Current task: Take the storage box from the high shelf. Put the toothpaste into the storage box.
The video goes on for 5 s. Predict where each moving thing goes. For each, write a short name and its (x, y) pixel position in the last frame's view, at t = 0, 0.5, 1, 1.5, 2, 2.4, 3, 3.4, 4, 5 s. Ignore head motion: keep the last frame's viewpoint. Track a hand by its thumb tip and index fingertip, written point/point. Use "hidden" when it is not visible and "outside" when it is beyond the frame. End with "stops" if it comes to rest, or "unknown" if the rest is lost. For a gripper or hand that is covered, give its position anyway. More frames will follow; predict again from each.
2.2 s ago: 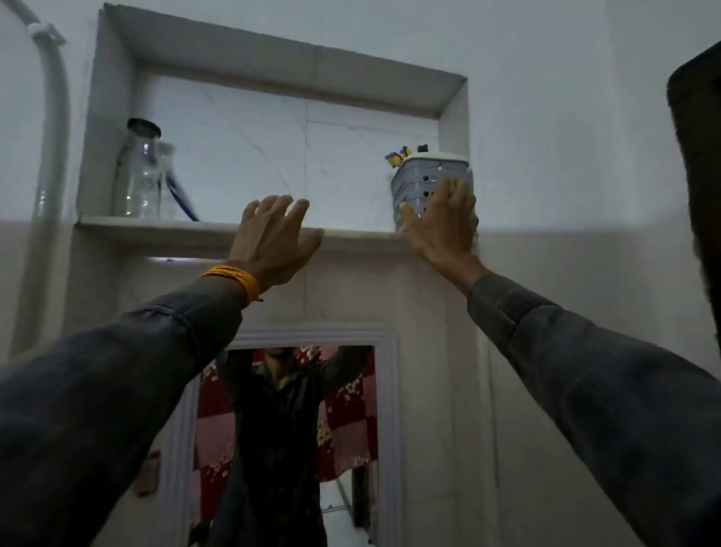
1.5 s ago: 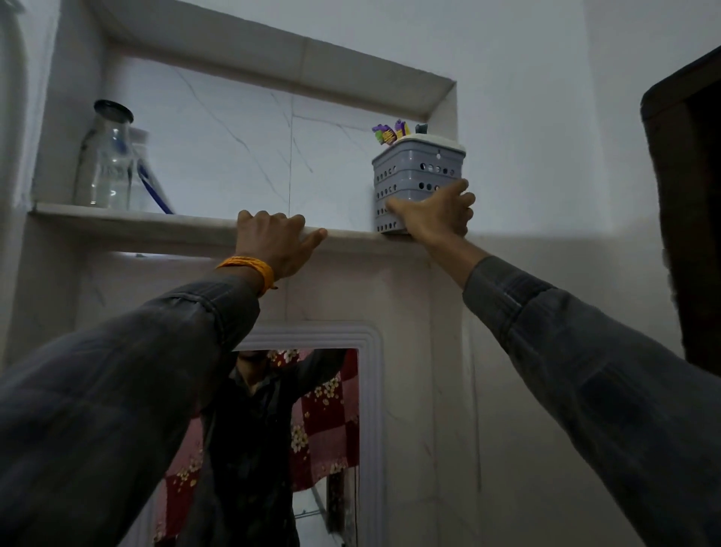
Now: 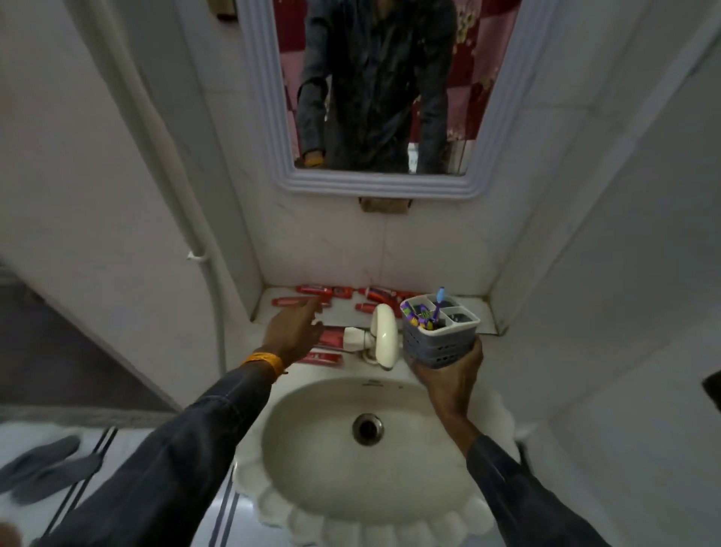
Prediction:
small red toothpaste tube: (321, 359) (324, 362) (318, 295) (410, 308) (415, 319) (415, 319) (415, 319) hidden hidden hidden
red toothpaste tube with white cap: (328, 337) (328, 337) (328, 337) (328, 337) (328, 337) (324, 342) (347, 258) (408, 283) (418, 317) (418, 317)
left hand: (321, 323)/(319, 310) (318, 360)/(316, 353) (325, 293)/(312, 291) (412, 302)/(406, 296) (368, 298)/(366, 298) (321, 349)/(319, 333) (360, 270)/(348, 257) (417, 283)/(407, 274) (386, 283)/(387, 284) (376, 308)/(373, 295)

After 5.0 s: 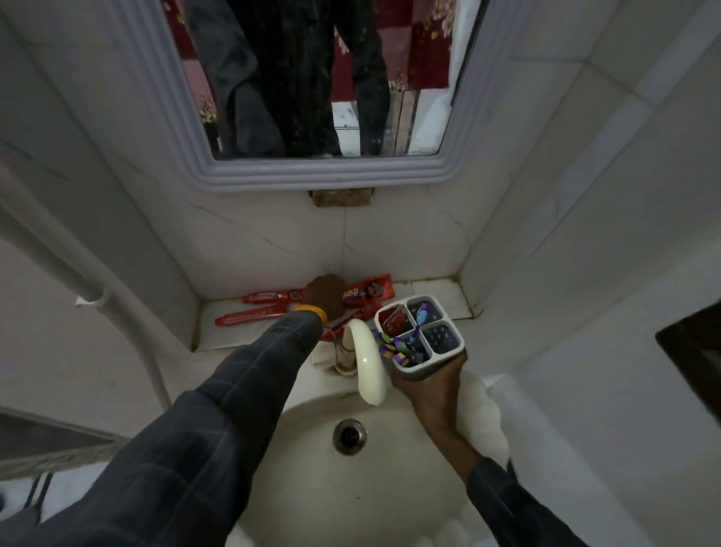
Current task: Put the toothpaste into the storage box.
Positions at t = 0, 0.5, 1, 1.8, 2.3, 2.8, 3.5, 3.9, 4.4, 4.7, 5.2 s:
large red Closeup toothpaste tube: (365, 292) (426, 240) (432, 275) (435, 311) stops
small red toothpaste tube: (350, 320) (350, 320) (350, 320) (350, 320) (372, 301) (426, 283) hidden hidden hidden hidden hidden
small red toothpaste tube: (250, 316) (250, 316) (250, 316) (250, 316) (250, 316) (250, 316) (250, 316) (273, 314) (403, 269) (445, 318) (439, 342)
left hand: (345, 307)/(339, 291) (417, 279)/(403, 254) (439, 283)/(426, 270) (354, 309)/(347, 301) (359, 316)/(352, 306) (425, 293)/(419, 273) (312, 297)/(312, 293) (285, 308)/(278, 304) (399, 257)/(393, 242) (447, 305)/(447, 293) (403, 293)/(403, 293)

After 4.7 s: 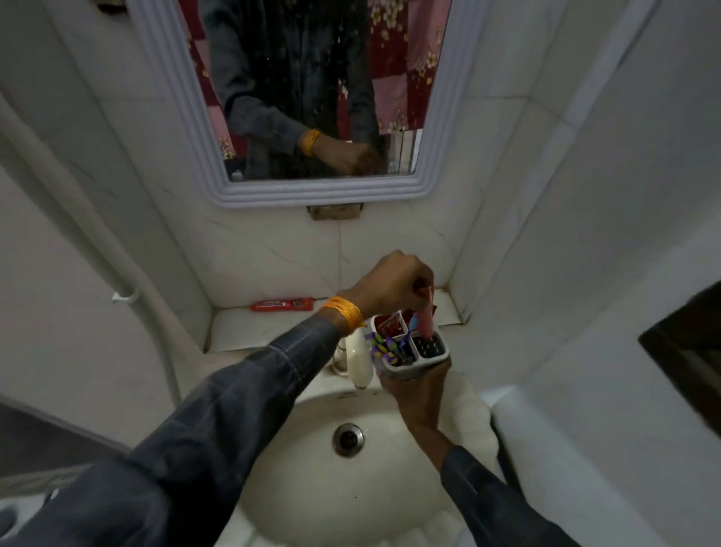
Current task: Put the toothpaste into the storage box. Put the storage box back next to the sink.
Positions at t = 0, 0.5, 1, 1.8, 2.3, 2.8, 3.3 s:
grey storage box with white rim: (410, 346) (415, 346) (412, 343) (410, 346) (416, 359) (437, 300) (444, 281)
small red toothpaste tube: (426, 315) (427, 342) (427, 342) (427, 342) hidden hidden hidden
small red toothpaste tube: (283, 305) (283, 305) (287, 310) (421, 287) (425, 343) (453, 285) (453, 285)
left hand: (425, 300)/(425, 290) (389, 293)/(389, 294) (288, 311)/(289, 303) (431, 297)/(419, 285) (423, 330)/(424, 325) (398, 263)/(387, 245) (399, 263)/(386, 251)
right hand: (372, 370)/(424, 336) (377, 376)/(429, 341) (376, 379)/(427, 343) (379, 376)/(416, 349) (375, 379)/(428, 347) (401, 315)/(459, 298) (412, 306)/(464, 291)

